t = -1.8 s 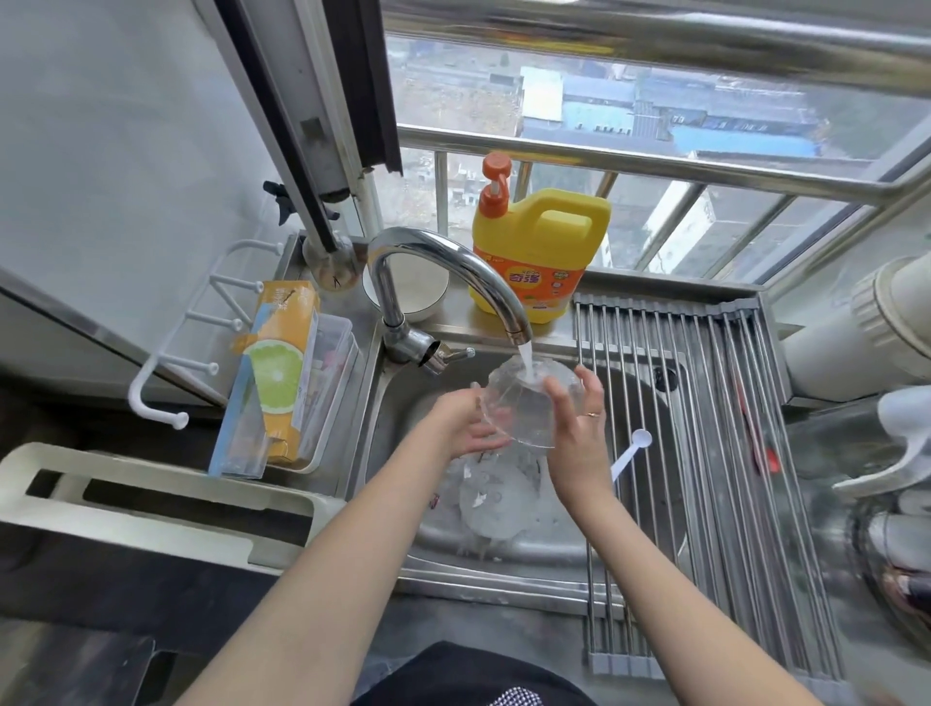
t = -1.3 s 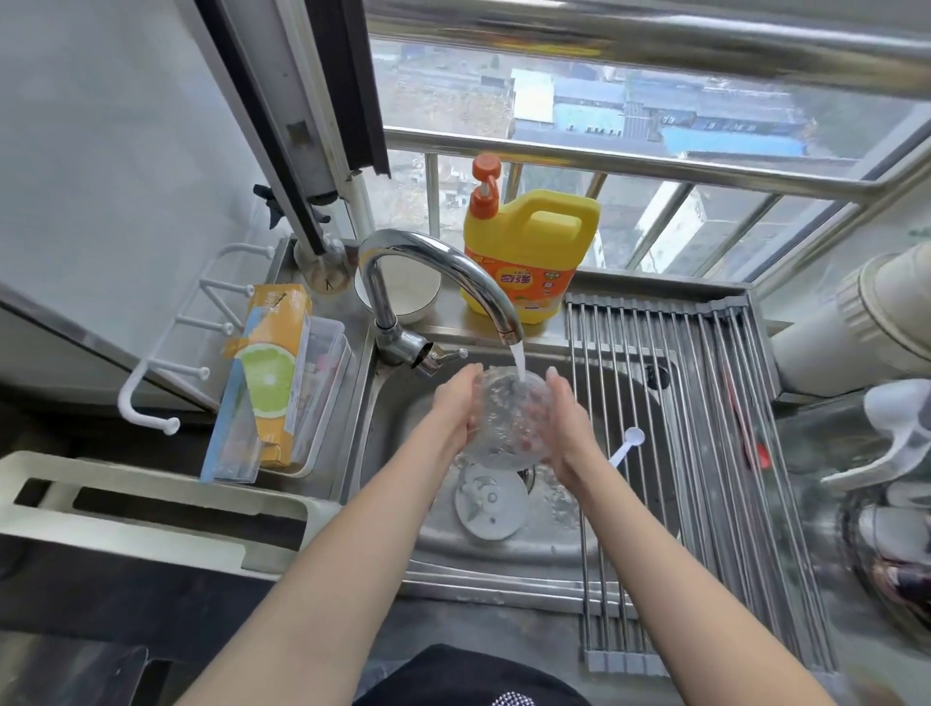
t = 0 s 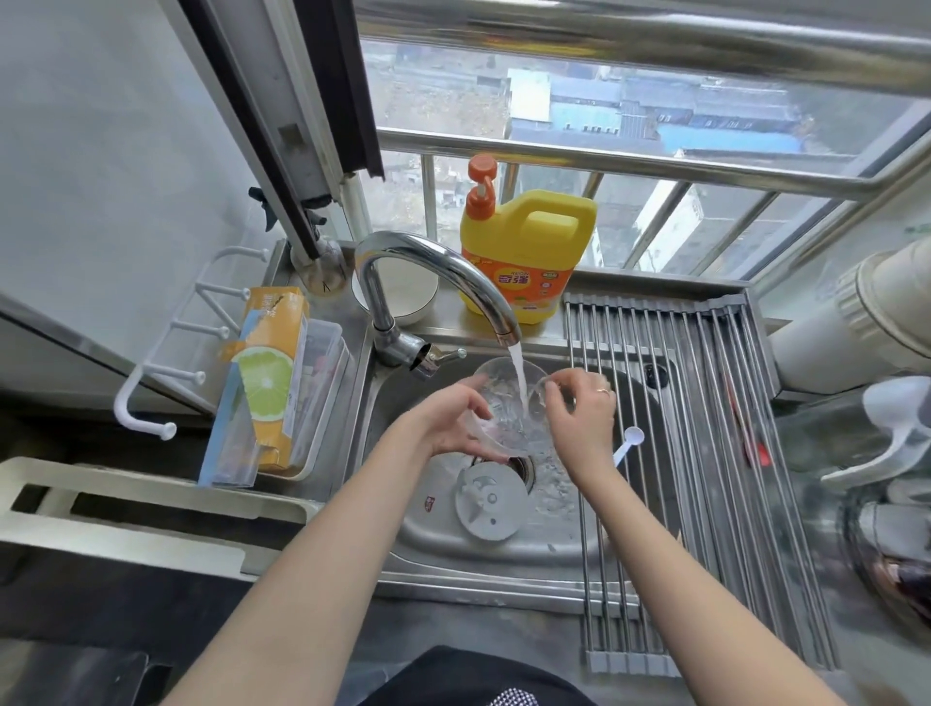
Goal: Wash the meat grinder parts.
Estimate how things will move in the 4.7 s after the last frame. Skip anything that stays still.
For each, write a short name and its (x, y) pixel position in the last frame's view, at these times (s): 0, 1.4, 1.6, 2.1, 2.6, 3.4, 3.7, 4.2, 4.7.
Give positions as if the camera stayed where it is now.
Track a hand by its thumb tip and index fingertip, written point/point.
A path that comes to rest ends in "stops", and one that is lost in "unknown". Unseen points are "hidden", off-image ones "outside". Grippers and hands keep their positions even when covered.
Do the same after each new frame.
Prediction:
clear plastic grinder bowl: (514, 408) (528, 426) (593, 363) (614, 368) stops
small white plastic spoon: (626, 445) (626, 445) (626, 445) (626, 445) (537, 419) (541, 396) (629, 427) stops
grinder blade with white shaft: (480, 492) (480, 492) (480, 492) (480, 492) (480, 492) (480, 492) (480, 492) (480, 492) (471, 458)
left hand: (483, 423)/(497, 380) (491, 374)/(489, 376) (486, 371)/(493, 380) (494, 388)/(502, 402) (523, 430)/(529, 455) (479, 399)/(494, 405) (483, 434)/(491, 436) (446, 454)/(455, 453) (428, 475)/(436, 472)
right hand: (550, 385)/(546, 386) (500, 448)/(530, 373) (554, 379)/(628, 324) (627, 369)/(675, 361) (535, 429)/(540, 407) (585, 385)/(571, 403) (674, 438)/(687, 432) (494, 489)/(488, 461) (483, 465)/(483, 462)

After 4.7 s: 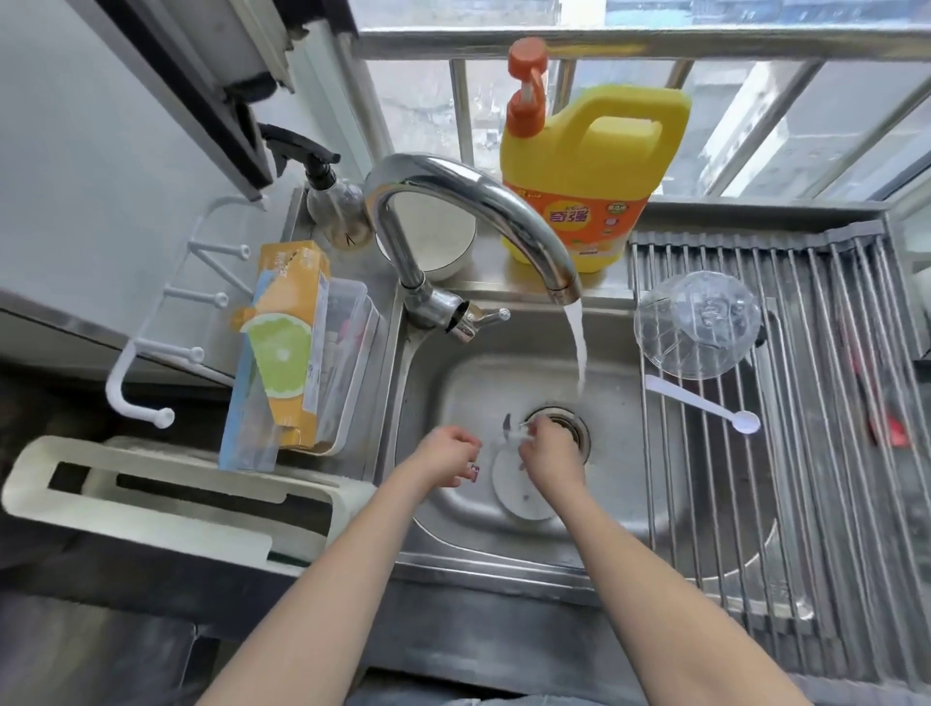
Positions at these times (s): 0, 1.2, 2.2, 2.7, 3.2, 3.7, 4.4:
grinder blade with white shaft: (518, 434) (576, 371) (597, 359) (573, 372) (573, 362) (579, 361) (587, 350)
left hand: (470, 448)/(479, 445) (515, 358)/(530, 357) (580, 375)/(579, 374) (583, 399)/(576, 392) (570, 391)/(561, 385) (526, 384)/(551, 393) (531, 379)/(549, 389)
right hand: (532, 436)/(533, 432) (596, 364)/(590, 361) (609, 363)/(599, 347) (592, 381)/(582, 365) (576, 360)/(576, 360) (605, 353)/(592, 349) (583, 356)/(574, 357)

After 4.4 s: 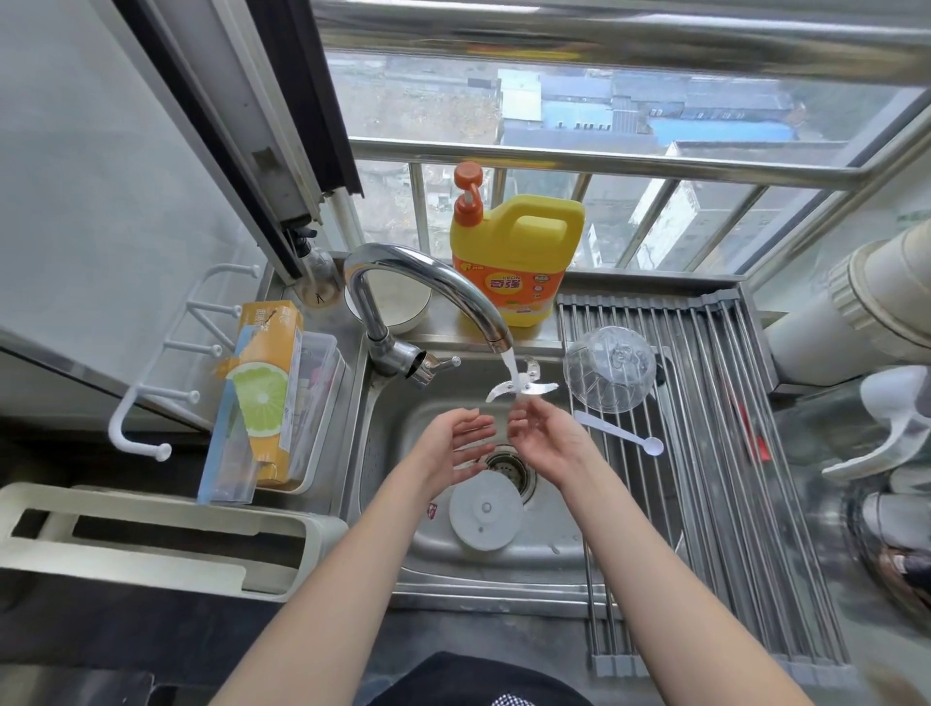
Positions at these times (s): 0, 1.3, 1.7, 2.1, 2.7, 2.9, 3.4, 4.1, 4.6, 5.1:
grinder blade with white shaft: (522, 389) (637, 446) (615, 461) (627, 471) stops
round white grinder lid: (486, 511) (486, 511) (486, 511) (486, 511) (486, 511) (486, 511) (498, 440) (510, 427) (512, 395) (514, 387)
left hand: (480, 416)/(495, 424) (466, 455)/(479, 454) (460, 457)/(468, 458) (459, 462)/(465, 467) (439, 452)/(447, 453) (434, 449)/(442, 452) (450, 441)/(444, 450) (494, 374)/(485, 394) (503, 371)/(490, 365) (505, 372)/(504, 370)
right hand: (522, 395)/(513, 395) (627, 452)/(622, 453) (622, 454)/(627, 457) (550, 459)/(548, 446) (475, 525)/(480, 456) (453, 541)/(463, 450) (456, 434)/(518, 411) (526, 391)/(531, 401) (525, 369)/(541, 383) (557, 374)/(549, 375)

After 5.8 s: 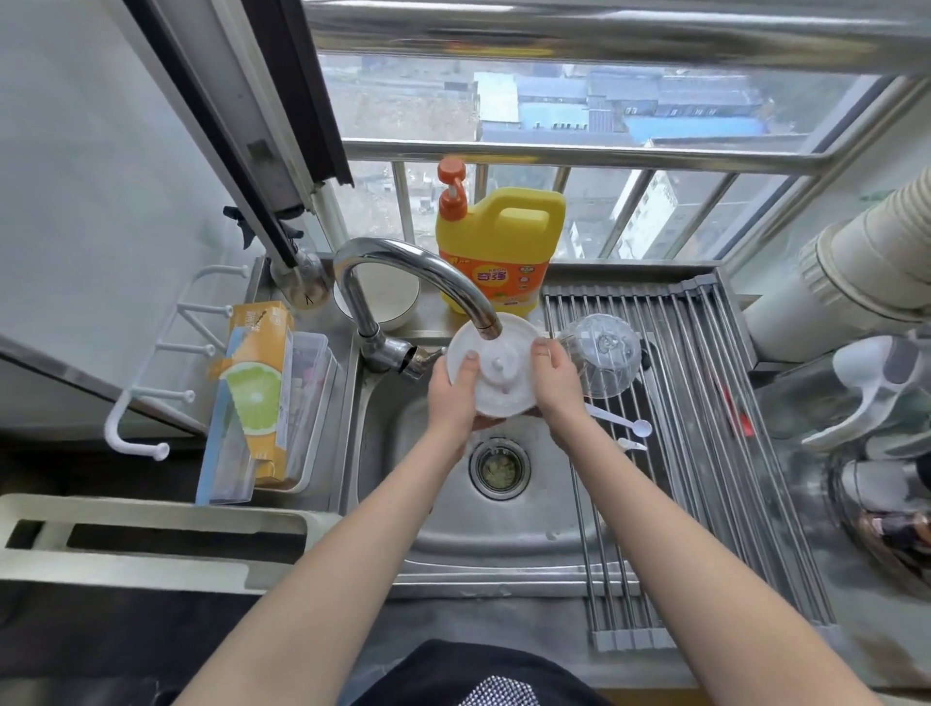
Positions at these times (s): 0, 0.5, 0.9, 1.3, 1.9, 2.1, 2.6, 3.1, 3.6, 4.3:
round white grinder lid: (499, 365) (507, 376) (501, 391) (488, 405) (499, 424) (491, 396) (501, 409) (481, 408) (493, 404) (511, 415)
left hand: (472, 353)/(472, 353) (484, 362)/(495, 378) (490, 375)/(487, 377) (469, 370)/(477, 365) (481, 360)/(483, 377) (474, 378)/(489, 393) (465, 361)/(477, 395) (474, 389)/(489, 390) (483, 359)/(467, 389) (472, 367)/(487, 398)
right hand: (539, 339)/(523, 349) (532, 326)/(529, 354) (505, 359)/(536, 327) (509, 351)/(514, 382) (496, 364)/(507, 388) (515, 354)/(513, 372) (524, 357)/(527, 387) (495, 384)/(518, 371) (500, 388)/(521, 365) (469, 451)/(511, 378)

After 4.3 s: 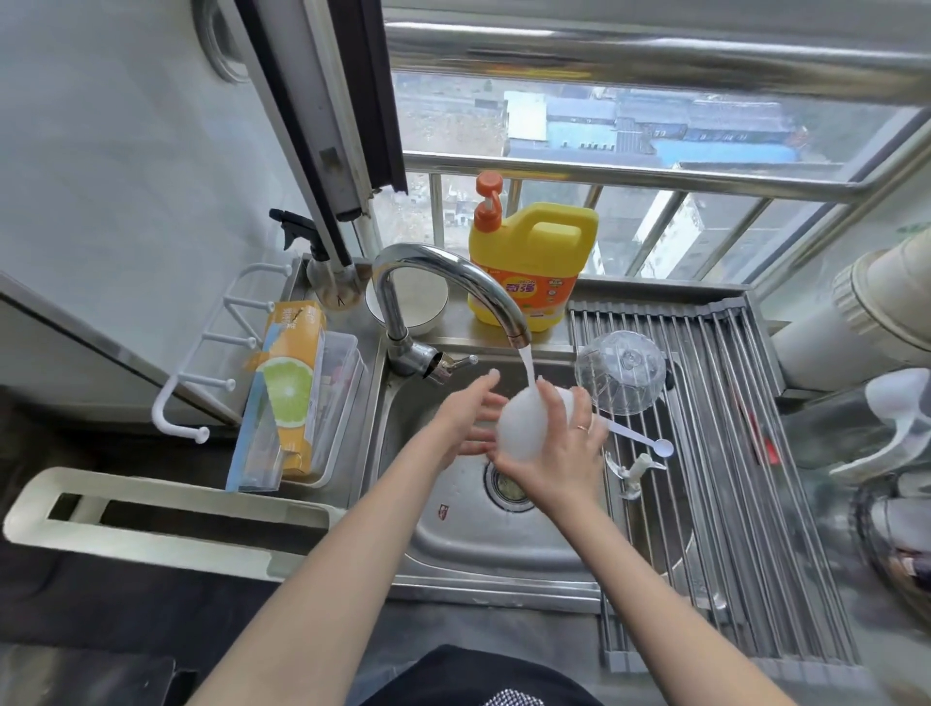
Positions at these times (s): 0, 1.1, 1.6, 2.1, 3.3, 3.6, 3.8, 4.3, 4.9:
clear plastic grinder bowl: (621, 373) (621, 373) (621, 373) (621, 373) (621, 373) (621, 373) (621, 373) (563, 343) (514, 416)
round white grinder lid: (532, 424) (472, 444) (502, 442) (537, 474) (649, 553) stops
chrome faucet handle: (460, 362) (444, 346) stops
left hand: (496, 374)/(509, 405) (468, 393)/(457, 426) (450, 395)/(474, 432) (509, 425)/(514, 456) (455, 486)/(458, 461) (456, 475)/(470, 449) (447, 456)/(467, 442) (481, 410)/(471, 409) (450, 407)/(487, 430)
right hand: (489, 456)/(534, 387) (453, 352)/(440, 340) (508, 411)/(530, 417) (536, 452)/(560, 446) (520, 503)/(518, 475) (556, 410)/(563, 356) (584, 367)/(647, 307) (539, 366)/(588, 297) (489, 464)/(511, 385)

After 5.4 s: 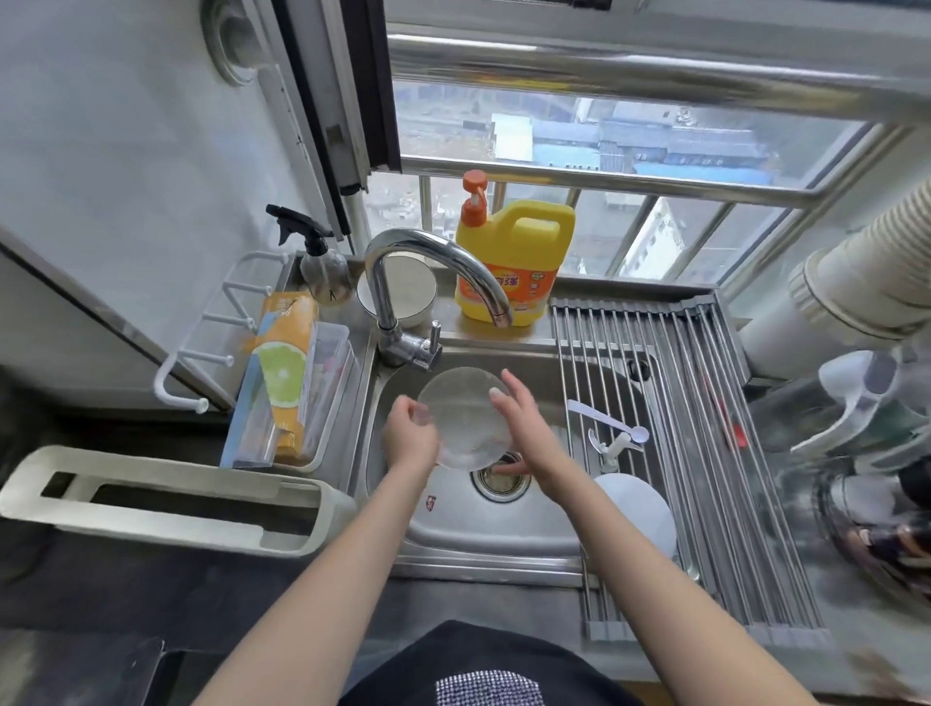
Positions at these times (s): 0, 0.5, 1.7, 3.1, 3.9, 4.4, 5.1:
clear plastic grinder bowl: (467, 418) (481, 427) (478, 428) (492, 425) (476, 441) (460, 434) (451, 424)
grinder blade with white shaft: (612, 448) (612, 448) (574, 402) (488, 432) (468, 444) (457, 442) (441, 430)
round white grinder lid: (631, 521) (631, 521) (631, 521) (631, 521) (631, 521) (558, 438) (533, 438)
left hand: (422, 426)/(426, 413) (468, 448)/(430, 378) (471, 422)/(457, 430) (465, 389)/(484, 425) (445, 411)/(453, 436) (427, 409)/(441, 436) (415, 396)/(424, 415)
right hand: (487, 396)/(506, 368) (525, 450)/(499, 395) (585, 409)/(584, 402) (499, 429)/(489, 422) (549, 530)/(595, 453) (536, 411)/(578, 380) (541, 395)/(565, 401)

